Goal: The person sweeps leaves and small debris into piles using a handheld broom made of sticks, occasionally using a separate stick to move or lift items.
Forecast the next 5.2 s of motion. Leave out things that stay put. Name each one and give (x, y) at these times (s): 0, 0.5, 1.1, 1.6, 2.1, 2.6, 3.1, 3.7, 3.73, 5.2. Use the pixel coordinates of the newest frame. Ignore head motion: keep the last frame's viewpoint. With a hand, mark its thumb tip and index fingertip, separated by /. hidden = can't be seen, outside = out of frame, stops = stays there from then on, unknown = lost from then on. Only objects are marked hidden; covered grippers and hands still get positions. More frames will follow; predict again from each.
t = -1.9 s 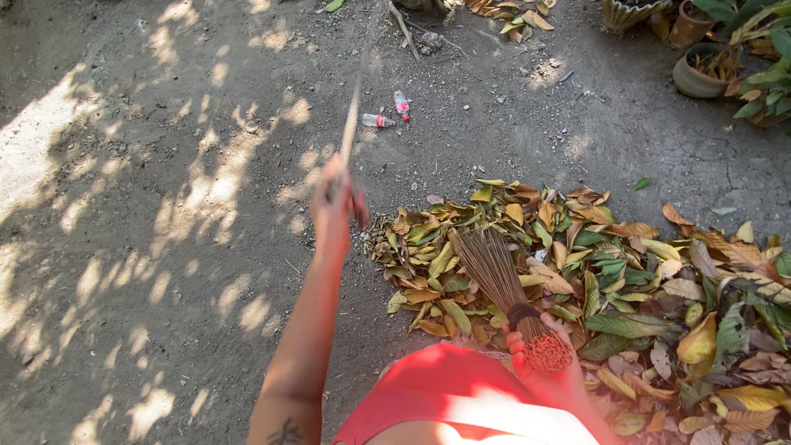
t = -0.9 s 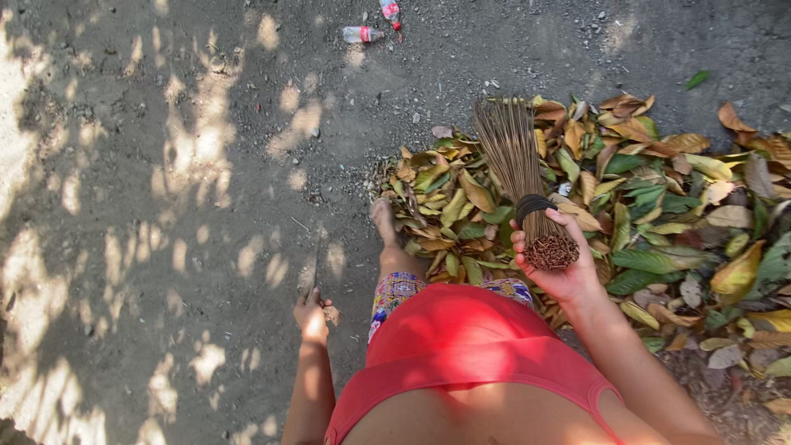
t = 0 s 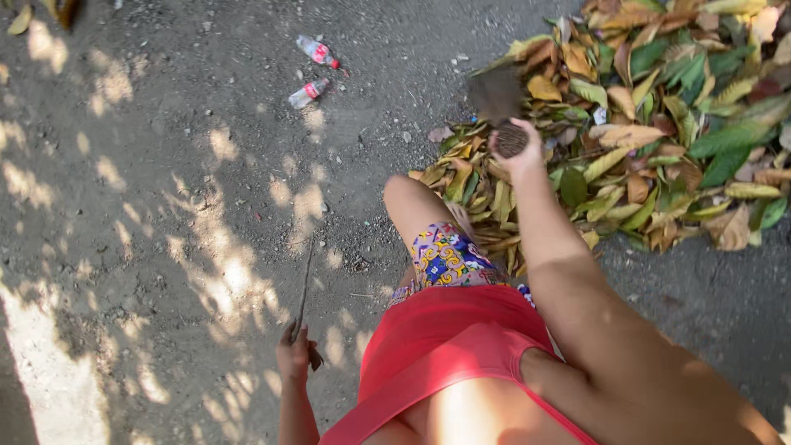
stick broom with black binding: (501, 109) (629, 89) outside outside outside outside outside outside outside outside
long thin wooden stick: (304, 297) (316, 189) outside outside outside outside outside outside outside outside
large pile of fallen leaves: (643, 130) (643, 130) (643, 130) (643, 130) (643, 130) (657, 4) (717, 26) outside outside outside
left hand: (304, 329)/(298, 321) (306, 213)/(304, 211) outside outside outside outside outside outside outside outside
right hand: (517, 119)/(509, 123) (640, 100)/(627, 102) outside outside outside outside outside outside outside outside

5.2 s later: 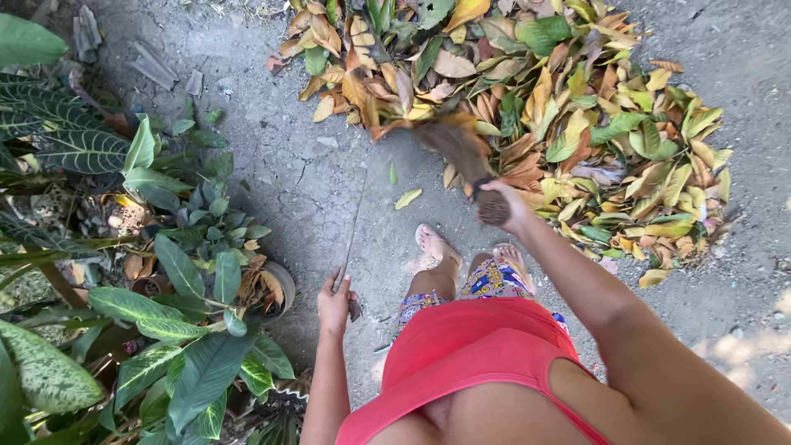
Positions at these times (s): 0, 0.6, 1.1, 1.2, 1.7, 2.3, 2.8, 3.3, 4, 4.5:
stick broom with black binding: (467, 163) (455, 202) (625, 178) (642, 192) (635, 195) outside outside (610, 31) (630, 171) (573, 311)
long thin wooden stick: (351, 237) (375, 205) (432, 162) (440, 154) (455, 100) (460, 41) (474, 51) (472, 54) (494, 48) (511, 96)
large pile of fallen leaves: (507, 105) (540, 94) (601, 43) (615, 36) (576, 19) outside (547, 15) (540, 25) (501, 69) (501, 69)
left hand: (348, 278)/(340, 271) (369, 232)/(362, 225) (416, 192)/(408, 186) (425, 183)/(416, 178) (425, 133)/(420, 128) (429, 88)/(422, 85) (455, 89)/(444, 88) (456, 89)/(445, 87) (441, 85)/(440, 74) (443, 122)/(452, 108)
right hand: (485, 185)/(479, 193) (471, 216)/(470, 222) (687, 230)/(667, 245) (707, 262)/(684, 268) (650, 291)/(648, 286) (728, 50)/(745, 55) (611, 29)/(623, 31) (659, 100)/(662, 65) (608, 269)/(636, 247) (527, 375)/(527, 360)

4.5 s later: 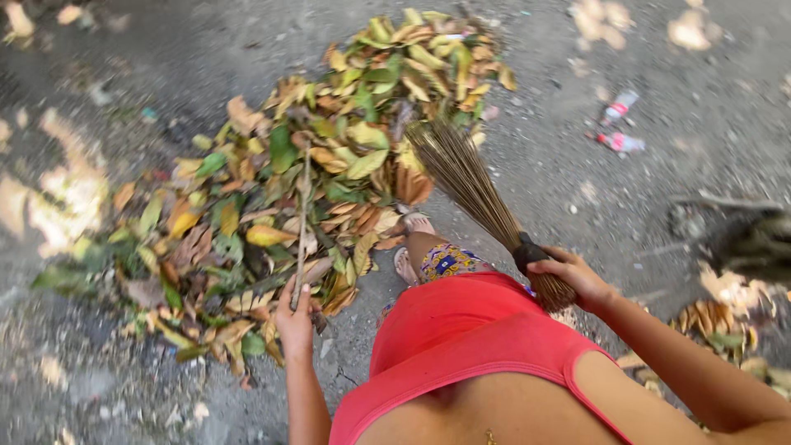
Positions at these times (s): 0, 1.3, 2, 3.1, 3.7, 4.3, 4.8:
stick broom with black binding: (488, 210) (630, 400) (667, 427) outside outside outside outside
long thin wooden stick: (303, 229) (540, 225) (679, 196) (753, 249) outside outside outside
left hand: (310, 288)/(302, 276) (495, 248)/(494, 233) (651, 205)/(643, 193) (759, 244)/(741, 230) outside outside outside
right hand: (537, 265)/(529, 255) (607, 421)/(588, 409) outside/(633, 441) (763, 438)/(752, 429) (785, 414)/(776, 412) outside outside

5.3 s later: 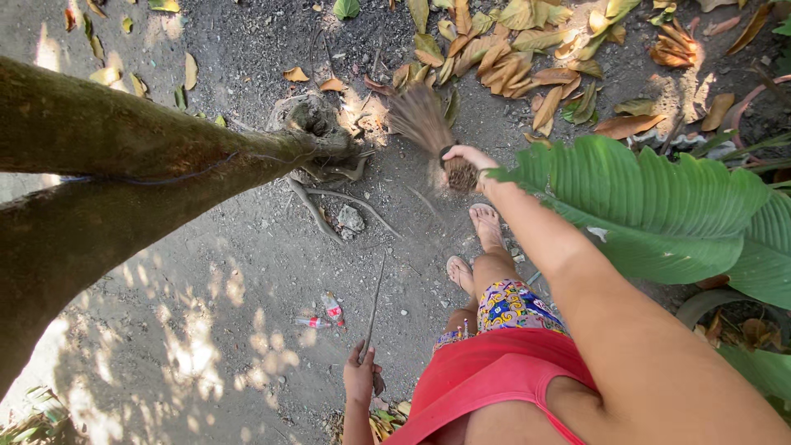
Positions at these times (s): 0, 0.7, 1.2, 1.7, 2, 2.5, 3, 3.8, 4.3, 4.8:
stick broom with black binding: (433, 136) (558, 83) (554, 157) (583, 103) (642, 82) (687, 85) (532, 169) (436, 363) (384, 390) (291, 355)
long thin wooden stick: (374, 309) (372, 295) (378, 286) (377, 288) (369, 281) (371, 282) (370, 297) outside outside (321, 437)
left hand: (372, 348)/(365, 339) (369, 335)/(361, 327) (373, 322)/(366, 314) (371, 319)/(364, 310) (365, 313)/(359, 306) (365, 319)/(359, 311) (369, 332)/(361, 322) outside outside (318, 437)/(323, 433)
right hand: (446, 155)/(446, 160) (539, 129)/(539, 133) (580, 173)/(580, 180) (603, 128)/(601, 134) (611, 125)/(610, 130) (656, 115)/(660, 122) (547, 178)/(540, 185) (445, 375)/(446, 378) (394, 391)/(401, 400) (286, 343)/(295, 353)

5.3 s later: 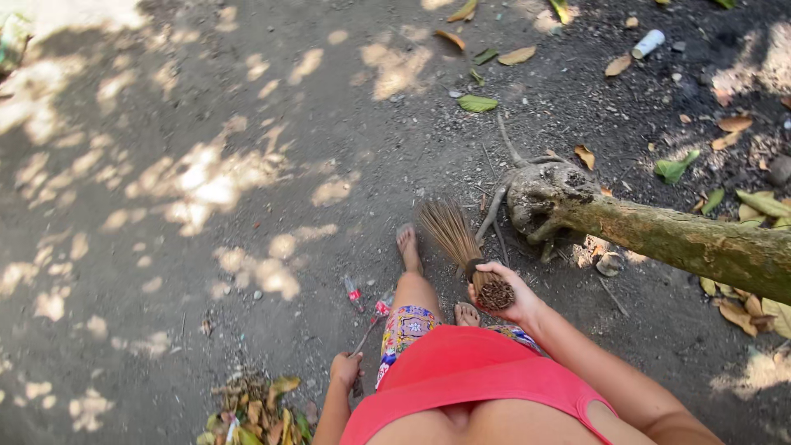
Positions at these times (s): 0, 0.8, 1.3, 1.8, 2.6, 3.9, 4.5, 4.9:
stick broom with black binding: (465, 253) (403, 70) (410, 10) outside outside outside outside outside
long thin wooden stick: (362, 342) (306, 158) (297, 87) outside outside outside outside outside
left hand: (365, 348)/(361, 352) (300, 164)/(301, 170) (299, 83)/(292, 96) outside/(322, 3) outside outside outside outside
right hand: (482, 264)/(472, 275) (405, 101)/(404, 108) (418, 29)/(418, 29) outside outside outside outside outside

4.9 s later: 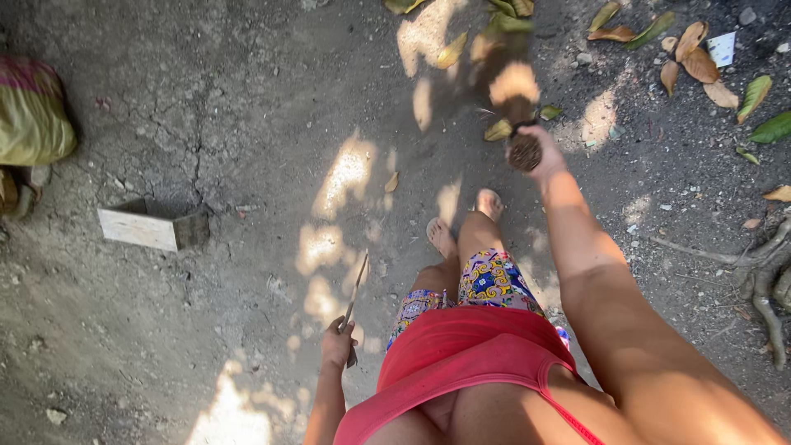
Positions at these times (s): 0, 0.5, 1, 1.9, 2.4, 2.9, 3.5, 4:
stick broom with black binding: (515, 99) (529, 153) (550, 93) outside outside outside outside outside
long thin wooden stick: (353, 297) (362, 235) (371, 183) (348, 156) (302, 31) outside outside outside
left hand: (353, 321)/(342, 315) (359, 257)/(351, 252) (367, 206)/(356, 203) (348, 178)/(334, 177) (295, 57)/(290, 58) outside outside outside
right hand: (520, 131)/(515, 133) (565, 165)/(559, 174) (564, 139)/(558, 151) outside outside outside outside outside

